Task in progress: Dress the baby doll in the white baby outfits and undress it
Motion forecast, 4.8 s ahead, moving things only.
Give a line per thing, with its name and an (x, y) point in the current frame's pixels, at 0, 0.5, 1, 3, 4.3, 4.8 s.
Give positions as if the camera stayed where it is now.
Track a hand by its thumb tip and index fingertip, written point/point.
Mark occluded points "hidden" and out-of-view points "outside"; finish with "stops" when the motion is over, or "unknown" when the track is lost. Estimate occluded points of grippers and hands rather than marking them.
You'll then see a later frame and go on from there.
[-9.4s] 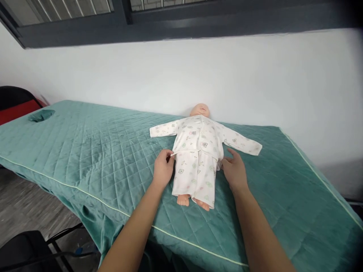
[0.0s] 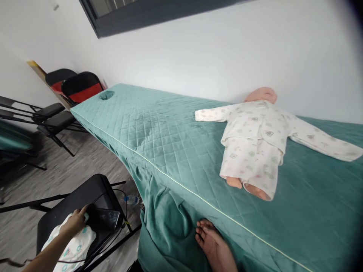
white baby garment with teal spots: (71, 246) (71, 246) (71, 246) (71, 246) (71, 246) (58, 241)
right hand: (204, 225)/(203, 223) (204, 225)/(203, 223) (204, 225)/(204, 224) (205, 226)/(204, 224) (209, 232)/(208, 229) (207, 232)/(207, 228)

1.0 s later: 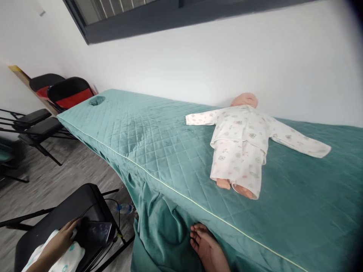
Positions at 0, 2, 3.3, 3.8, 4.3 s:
white baby garment with teal spots: (61, 255) (61, 255) (61, 255) (43, 256) (22, 258)
left hand: (72, 234)/(84, 218) (86, 225)/(92, 216) (102, 241)/(109, 218) unknown
right hand: (197, 228)/(197, 227) (198, 229)/(197, 227) (202, 235)/(201, 232) stops

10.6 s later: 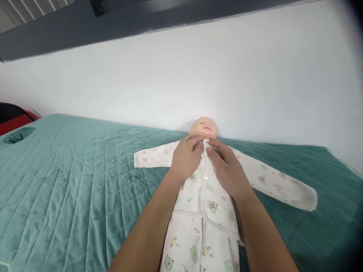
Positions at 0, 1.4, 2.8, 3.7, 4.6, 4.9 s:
white printed baby shirt: (205, 180) (204, 178) (206, 176) (203, 175) (205, 173) (207, 171)
left hand: (200, 142)/(210, 140) (206, 153)/(209, 151) (202, 179)/(204, 178) (200, 178)/(201, 180) (206, 185)/(207, 176) (205, 184)/(205, 183)
right hand: (209, 148)/(206, 142) (211, 166)/(209, 155) (212, 188)/(211, 177) (213, 188)/(209, 181) (207, 187)/(212, 187) (234, 181)/(240, 186)

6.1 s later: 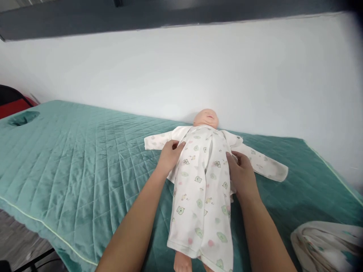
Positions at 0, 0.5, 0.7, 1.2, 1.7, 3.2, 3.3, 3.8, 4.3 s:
baby doll: (204, 181) (204, 181) (204, 181) (204, 181) (204, 181) (206, 179) (208, 179) (218, 179) (213, 182)
white printed baby shirt: (229, 147) (230, 149) (237, 155) (251, 160) (235, 168) (174, 157) (175, 157) (182, 156) (180, 158)
left hand: (184, 141)/(181, 144) (169, 138)/(168, 143) (164, 137)/(164, 142) (178, 141)/(183, 134) (175, 140)/(181, 130) (170, 140)/(174, 132) (168, 140)/(175, 130) (166, 143)/(171, 132) (175, 142)/(175, 129)
right hand: (225, 151)/(228, 152) (229, 149)/(229, 151) (248, 148)/(249, 152) (231, 150)/(226, 139) (233, 146)/(230, 139) (175, 140)/(176, 135) (177, 139)/(177, 134) (196, 129)/(190, 126) (185, 135)/(183, 129)

